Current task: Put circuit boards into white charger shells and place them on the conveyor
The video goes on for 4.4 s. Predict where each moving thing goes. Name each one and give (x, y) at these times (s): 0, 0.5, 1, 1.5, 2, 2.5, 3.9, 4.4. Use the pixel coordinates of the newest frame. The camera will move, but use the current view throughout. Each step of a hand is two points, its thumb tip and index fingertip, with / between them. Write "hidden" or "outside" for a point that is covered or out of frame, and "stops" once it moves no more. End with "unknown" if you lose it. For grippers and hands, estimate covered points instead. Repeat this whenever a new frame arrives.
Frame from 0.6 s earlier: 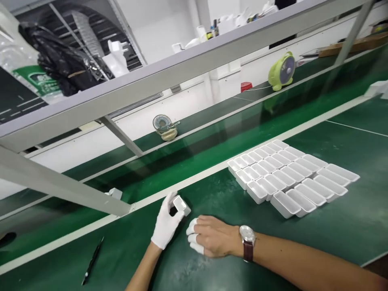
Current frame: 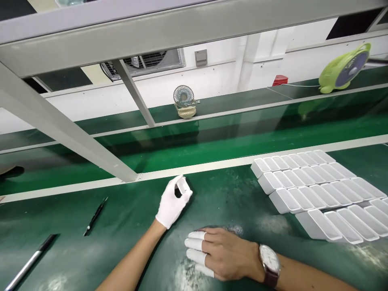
white charger shell: (183, 188) (166, 183) (166, 183) (166, 183) (192, 191) (207, 206) stops
left hand: (188, 191)/(182, 176) (196, 198)/(195, 188) (222, 169)/(223, 165) (207, 178)/(206, 164) (200, 195)/(195, 176) (200, 189)/(203, 184) (175, 181)/(184, 181) (188, 172)/(204, 178)
right hand: (198, 270)/(189, 254) outside outside outside outside/(194, 290) outside outside outside

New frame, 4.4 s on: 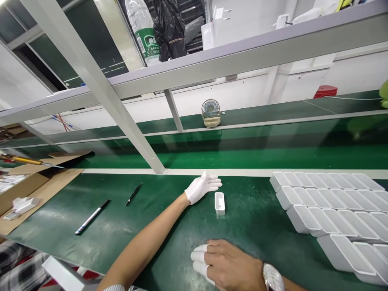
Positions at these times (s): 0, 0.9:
left hand: (206, 170)/(220, 179) (225, 214)/(222, 189)

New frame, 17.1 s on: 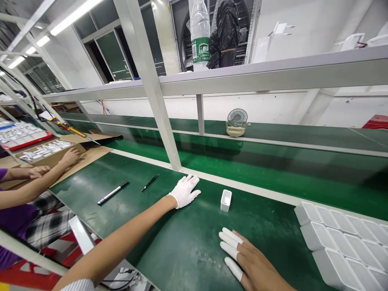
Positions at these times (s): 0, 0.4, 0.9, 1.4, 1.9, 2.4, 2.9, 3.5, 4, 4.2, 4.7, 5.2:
left hand: (200, 192)/(201, 180) (199, 177)/(195, 168) (205, 199)/(208, 194) (213, 197)/(218, 190) (194, 182)/(193, 175) (246, 284)/(227, 271) outside/(237, 279) (190, 191)/(180, 189) (206, 194)/(203, 184) (200, 190)/(187, 181) (201, 196)/(201, 183) unknown
right hand: (232, 261)/(219, 243) (232, 261)/(220, 245) (233, 258)/(221, 241) (233, 259)/(220, 241) (234, 260)/(221, 245) (241, 268)/(235, 272) (237, 267)/(220, 248) (231, 262)/(227, 263) (239, 267)/(222, 251) (237, 265)/(222, 247) (235, 263)/(220, 247) (238, 266)/(232, 267)

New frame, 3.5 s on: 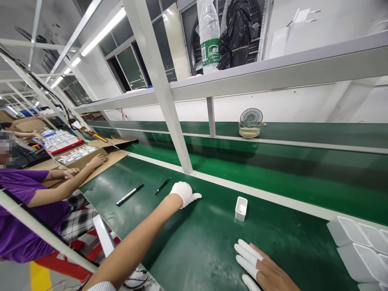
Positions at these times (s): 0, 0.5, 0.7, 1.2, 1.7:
left hand: (202, 195)/(192, 192) (219, 199)/(216, 189) (212, 194)/(199, 184) (213, 201)/(213, 187) unknown
right hand: (249, 278)/(244, 278) (259, 285)/(239, 264) (256, 283)/(238, 259) (253, 280)/(236, 260) (257, 284)/(250, 284)

